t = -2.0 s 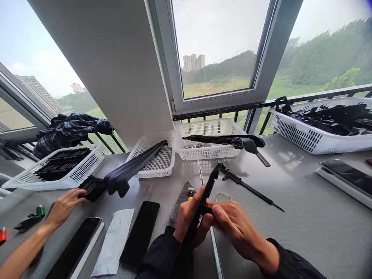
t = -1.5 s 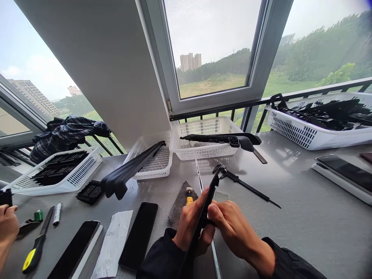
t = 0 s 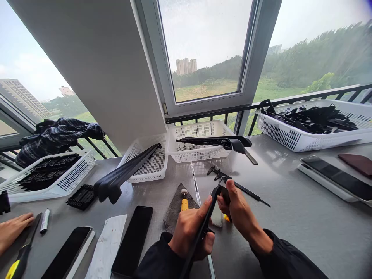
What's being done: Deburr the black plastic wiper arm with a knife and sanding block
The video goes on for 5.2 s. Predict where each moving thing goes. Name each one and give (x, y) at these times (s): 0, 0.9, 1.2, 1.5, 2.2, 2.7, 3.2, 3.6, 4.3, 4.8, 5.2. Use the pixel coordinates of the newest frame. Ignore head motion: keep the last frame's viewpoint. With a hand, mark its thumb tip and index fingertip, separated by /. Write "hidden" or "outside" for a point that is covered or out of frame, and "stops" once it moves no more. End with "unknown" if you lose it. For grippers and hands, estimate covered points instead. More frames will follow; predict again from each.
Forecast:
black plastic wiper arm: (197, 241) (201, 242) (200, 240) (199, 239) (193, 240) (192, 239) (188, 243) (185, 246) (168, 242) (119, 222) (161, 184)
yellow and black deburring knife: (225, 197) (225, 196) (220, 197) (218, 198) hidden hidden (213, 194) (228, 192) (231, 190) (222, 198) (215, 203)
left hand: (215, 241)/(211, 197) (215, 233)/(212, 198) (215, 237)/(209, 197) (216, 243)/(207, 197) (208, 235)/(202, 192) (207, 235)/(201, 191) unknown
right hand: (229, 179)/(225, 205) (229, 180)/(224, 206) (224, 183)/(223, 208) (222, 185)/(221, 210) (204, 207)/(213, 226) (202, 210)/(213, 227) (221, 190)/(223, 213) (231, 180)/(231, 204) (235, 177)/(229, 197) (215, 192)/(224, 208) (198, 214)/(210, 225)

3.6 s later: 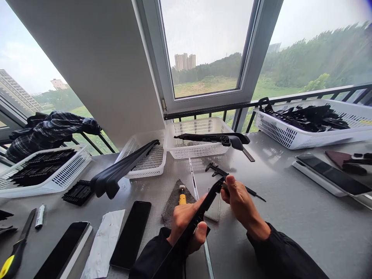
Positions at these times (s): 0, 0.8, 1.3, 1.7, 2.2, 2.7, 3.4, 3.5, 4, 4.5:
black plastic wiper arm: (184, 239) (167, 236) (117, 217) (159, 180) (186, 189) (196, 188) (195, 190) stops
yellow and black deburring knife: (226, 188) (229, 186) (220, 193) (213, 198) (204, 205) (202, 208) (202, 208) (202, 208) (204, 205) (203, 209)
left hand: (205, 225)/(210, 194) (198, 210)/(205, 206) (174, 195)/(192, 188) (171, 186)/(184, 192) (186, 199)/(197, 215) (190, 197)/(201, 223) (187, 193)/(200, 225) (187, 193)/(200, 226) (188, 194)/(201, 228) (190, 196)/(203, 227)
right hand: (229, 176)/(228, 199) (233, 173)/(226, 192) (213, 187)/(221, 203) (196, 209)/(208, 219) (204, 199)/(216, 213) (201, 201)/(210, 216) (201, 201)/(210, 217) (201, 201)/(210, 216) (202, 199)/(214, 213) (203, 202)/(210, 217)

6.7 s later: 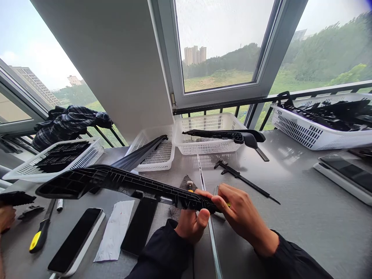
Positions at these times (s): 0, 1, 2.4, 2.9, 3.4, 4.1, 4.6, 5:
black plastic wiper arm: (133, 183) (146, 174) (207, 210) (205, 211) (213, 219) (218, 216) (218, 214) (219, 212)
yellow and black deburring knife: (228, 205) (229, 208) (227, 206) (219, 208) hidden hidden hidden hidden
left hand: (207, 209)/(214, 199) (207, 212)/(214, 199) (204, 193)/(210, 213) (199, 187)/(200, 208) (216, 199)/(199, 218) (222, 211)/(218, 213) (226, 207)/(221, 211) (230, 210)/(226, 208)
right hand: (211, 197)/(225, 208) (213, 202)/(228, 213) (211, 200)/(227, 212) (208, 200)/(225, 212) (216, 189)/(232, 203) (217, 193)/(228, 209) stops

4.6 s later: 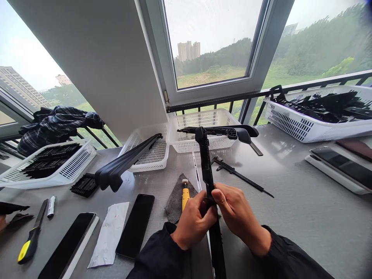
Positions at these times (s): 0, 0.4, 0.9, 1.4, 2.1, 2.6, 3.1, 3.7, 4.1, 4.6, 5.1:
black plastic wiper arm: (213, 212) (213, 210) (212, 209) (210, 210) (202, 217) (203, 218) (207, 224) (212, 229) (207, 227) (214, 230) (217, 234)
yellow and black deburring knife: hidden hidden hidden (214, 197) (210, 201) (213, 199) (212, 197) (224, 186) hidden hidden hidden
left hand: (220, 205)/(216, 208) (224, 207)/(221, 205) (217, 204)/(216, 205) (213, 203)/(211, 206) (204, 202)/(203, 204) (206, 205)/(204, 207) (212, 207)/(215, 199) (220, 222)/(224, 200) (215, 211)/(214, 186) (221, 214)/(225, 193) (223, 219)/(223, 200)
right hand: (211, 191)/(221, 207) (213, 192)/(222, 207) (213, 188)/(221, 205) (213, 188)/(224, 203) (208, 190)/(223, 205) (210, 188)/(225, 204) (210, 186)/(224, 202) (220, 176)/(232, 193) (209, 188)/(222, 204) (219, 178)/(229, 198) (220, 178)/(232, 198)

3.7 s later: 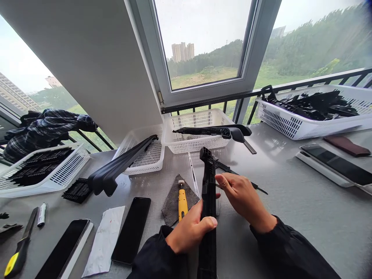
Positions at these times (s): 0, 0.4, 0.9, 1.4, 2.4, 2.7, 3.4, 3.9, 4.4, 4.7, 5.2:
black plastic wiper arm: (208, 229) (204, 228) (210, 230) (214, 234) (203, 238) (201, 238) (201, 239) (199, 239) (201, 240) (200, 241) (204, 239)
left hand: (216, 221)/(220, 199) (211, 212)/(210, 186) (217, 214)/(220, 193) (219, 219)/(219, 199) (210, 204)/(206, 190) (207, 201)/(207, 188) (204, 203)/(209, 188) (204, 202)/(211, 189) (208, 205)/(215, 191) (208, 206)/(215, 201) (203, 200)/(206, 188)
right hand: (215, 176)/(227, 193) (204, 189)/(217, 203) (213, 178)/(224, 197) (215, 178)/(227, 198) (215, 177)/(228, 194) (209, 181)/(222, 198) (211, 180)/(224, 197) (210, 180)/(224, 196) (213, 177)/(228, 194) (214, 176)/(230, 192) (212, 179)/(225, 196)

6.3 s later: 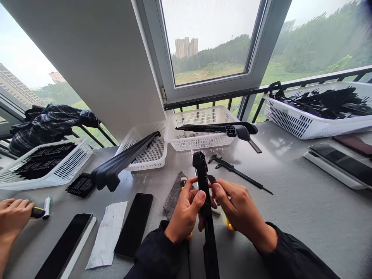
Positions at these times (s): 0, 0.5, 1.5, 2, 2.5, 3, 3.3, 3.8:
black plastic wiper arm: (209, 229) (210, 229) (196, 231) (191, 232) (187, 232) (189, 233) (193, 233) (193, 238)
yellow and black deburring knife: (221, 203) (228, 220) (224, 213) (227, 194) (226, 194) (222, 193) stops
left hand: (205, 190)/(207, 182) (206, 190)/(208, 182) (199, 187)/(209, 184) (200, 188)/(209, 181) (197, 186)/(206, 182) (202, 191)/(210, 185) (199, 184)/(207, 186) (203, 193)/(208, 185)
right hand: (213, 184)/(218, 203) (212, 188)/(218, 206) (212, 184)/(213, 199) (214, 181)/(221, 197) (210, 186)/(220, 201) (210, 187)/(221, 202) (209, 188)/(222, 204) (209, 190)/(225, 207)

